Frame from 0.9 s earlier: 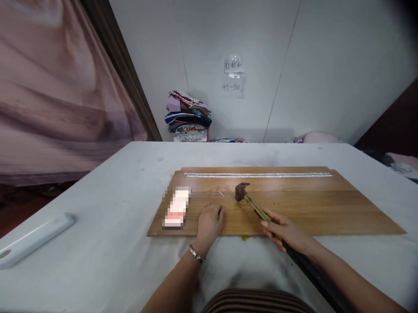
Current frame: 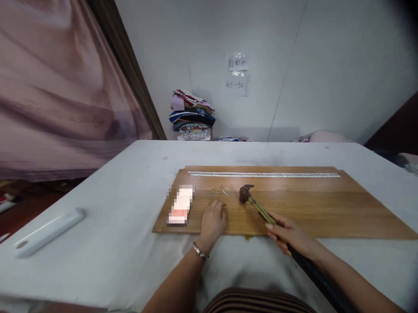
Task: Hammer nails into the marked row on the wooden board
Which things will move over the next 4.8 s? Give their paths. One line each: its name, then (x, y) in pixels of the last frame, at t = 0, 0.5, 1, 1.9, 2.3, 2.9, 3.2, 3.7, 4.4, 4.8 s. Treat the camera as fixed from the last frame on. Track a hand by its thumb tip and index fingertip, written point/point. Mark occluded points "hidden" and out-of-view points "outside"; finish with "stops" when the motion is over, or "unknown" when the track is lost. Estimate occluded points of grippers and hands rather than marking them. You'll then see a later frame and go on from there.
left hand: (219, 211)/(225, 208) (220, 213)/(225, 214) stops

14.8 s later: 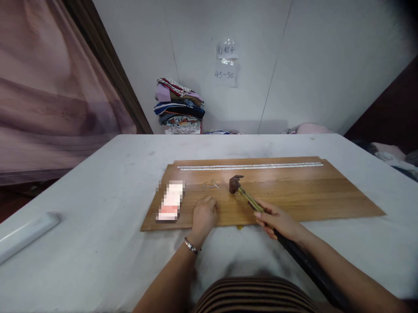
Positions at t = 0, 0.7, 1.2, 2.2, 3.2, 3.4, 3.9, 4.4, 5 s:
claw hammer with black grip: (278, 235) (277, 235) (279, 233) (276, 234) (278, 235) (278, 234) (279, 235) (233, 210) (197, 241)
left hand: (210, 207)/(217, 210) (210, 207)/(217, 210) (210, 207)/(217, 210) (210, 207)/(217, 210) (211, 207)/(217, 209) (211, 207)/(217, 210) (210, 207)/(217, 209) (228, 147)/(231, 156) (229, 187)/(226, 194)
right hand: (254, 214)/(247, 198) (254, 214)/(247, 198) (255, 212)/(248, 198) (253, 213)/(246, 199) (255, 213)/(248, 200) (256, 212)/(249, 198) (255, 212)/(248, 198) (224, 191)/(227, 164) (227, 242)/(219, 244)

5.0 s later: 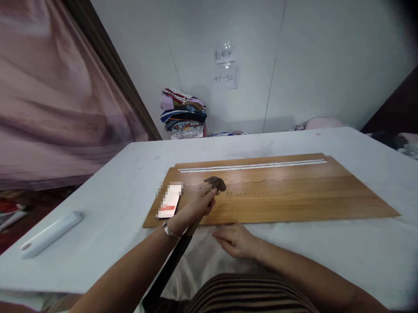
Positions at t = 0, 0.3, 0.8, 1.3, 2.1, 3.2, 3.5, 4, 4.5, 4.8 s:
right hand: (218, 240)/(211, 242) (229, 227)/(219, 223) (229, 223)/(221, 223) (229, 222)/(221, 221) (228, 224)/(222, 225) stops

